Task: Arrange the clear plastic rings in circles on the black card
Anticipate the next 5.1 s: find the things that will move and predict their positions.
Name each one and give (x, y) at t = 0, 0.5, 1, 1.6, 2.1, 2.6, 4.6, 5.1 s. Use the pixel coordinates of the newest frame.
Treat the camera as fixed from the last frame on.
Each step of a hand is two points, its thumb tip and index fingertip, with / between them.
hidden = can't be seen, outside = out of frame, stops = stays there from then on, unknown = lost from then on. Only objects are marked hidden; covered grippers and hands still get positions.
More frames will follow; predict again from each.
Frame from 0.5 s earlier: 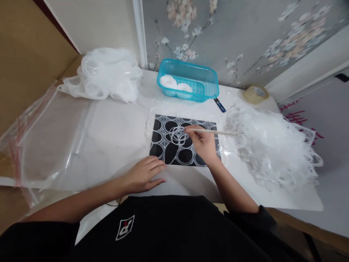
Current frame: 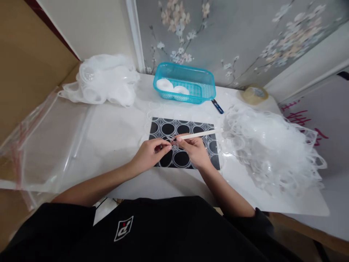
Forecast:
white stick-like tool: (196, 135) (191, 156) (234, 121) (216, 142) (224, 137) (220, 138) (251, 139) (251, 140)
clear plastic ring: hidden hidden hidden (176, 147) (180, 117) (181, 85) hidden hidden
left hand: (171, 147)/(171, 148) (168, 149)/(168, 152) (157, 164)/(154, 170) (179, 155)/(186, 140) (177, 104)/(185, 110) (184, 83)/(181, 83) unknown
right hand: (178, 139)/(174, 138) (171, 151)/(164, 149) (204, 118)/(200, 120) (190, 149)/(185, 147) (208, 136)/(203, 135) (204, 137)/(198, 137) (229, 131)/(222, 130) (227, 136)/(221, 137)

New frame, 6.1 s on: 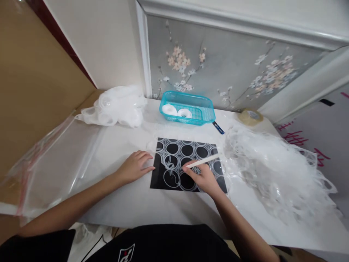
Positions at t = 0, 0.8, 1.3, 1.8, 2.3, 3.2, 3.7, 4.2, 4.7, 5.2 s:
white stick-like tool: (202, 162) (190, 161) (189, 159) (184, 162) (179, 160) (175, 164) (182, 164) (172, 158) stops
clear plastic sheet of linked rings: (187, 162) (192, 165) (192, 168) (190, 167) stops
clear plastic ring: hidden (173, 180) (169, 168) (151, 170) (148, 176) (140, 177) (144, 174) (142, 175) (139, 178) hidden
left hand: (155, 169)/(156, 161) (174, 182)/(172, 154) (164, 176)/(170, 149) (157, 179)/(152, 165) (148, 167)/(141, 168) (145, 182)/(144, 164) (151, 168)/(147, 156) (148, 174)/(144, 162) (142, 178)/(141, 172) (157, 191)/(159, 178)
right hand: (186, 169)/(183, 169) (182, 171)/(181, 174) (181, 169)/(180, 172) (170, 176)/(171, 179) (163, 172)/(163, 173) (158, 174)/(158, 174) (162, 170)/(162, 169) (155, 166)/(155, 167) (158, 163)/(159, 165) (158, 165)/(157, 166)

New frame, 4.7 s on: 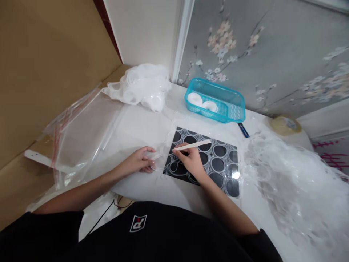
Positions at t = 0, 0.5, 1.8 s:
white stick-like tool: (192, 146) (190, 146) (258, 170)
left hand: (157, 160)/(155, 154) (169, 175)/(173, 164) (201, 162)/(198, 158)
right hand: (175, 150)/(175, 151) (175, 151)/(173, 152) (238, 165)/(238, 162)

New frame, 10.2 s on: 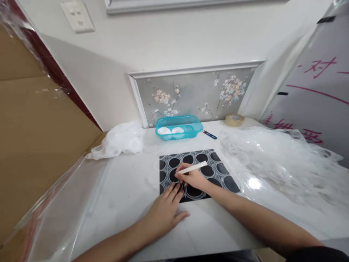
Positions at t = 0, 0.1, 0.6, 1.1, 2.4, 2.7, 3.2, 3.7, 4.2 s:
white stick-like tool: (193, 168) (192, 170) (189, 162) (188, 171) (228, 146) (207, 138) (190, 138) (199, 155) (192, 159)
left hand: (190, 215)/(185, 191) (190, 214)/(185, 191) (191, 215)/(185, 192) (187, 208)/(181, 190) (171, 185)/(162, 199) (169, 194)/(162, 206) (163, 168)/(161, 163) (178, 150)/(180, 156) (154, 140)/(159, 145)
right hand: (175, 174)/(178, 173) (176, 175)/(178, 172) (176, 175)/(180, 179) (177, 179)/(176, 181) (207, 142)/(202, 145) (193, 140)/(190, 146) (176, 151)/(177, 157) (188, 160)/(184, 162) (182, 172)/(180, 171)

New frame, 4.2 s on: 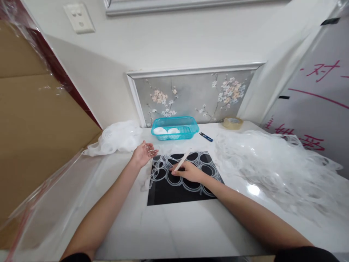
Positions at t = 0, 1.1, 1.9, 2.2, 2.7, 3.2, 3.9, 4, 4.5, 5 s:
white stick-like tool: (182, 162) (185, 157) (187, 156) (194, 150) (202, 145) (200, 149) (193, 163) (194, 163) (212, 145) (237, 138)
left hand: (147, 140)/(151, 145) (173, 157)/(174, 151) (173, 159)/(174, 150) (176, 162)/(175, 166) (166, 155)/(166, 152) (183, 203)/(180, 203) (186, 208)/(183, 188) (186, 208)/(183, 188) (185, 207)/(184, 187) (187, 198)/(185, 182)
right hand: (172, 173)/(170, 173) (170, 169)/(169, 169) (173, 165)/(173, 167) (181, 155)/(182, 159) (186, 151)/(186, 153) (186, 153)/(184, 155) (180, 173)/(179, 175) (180, 172)/(179, 175) (193, 152)/(189, 152) (213, 143)/(214, 149)

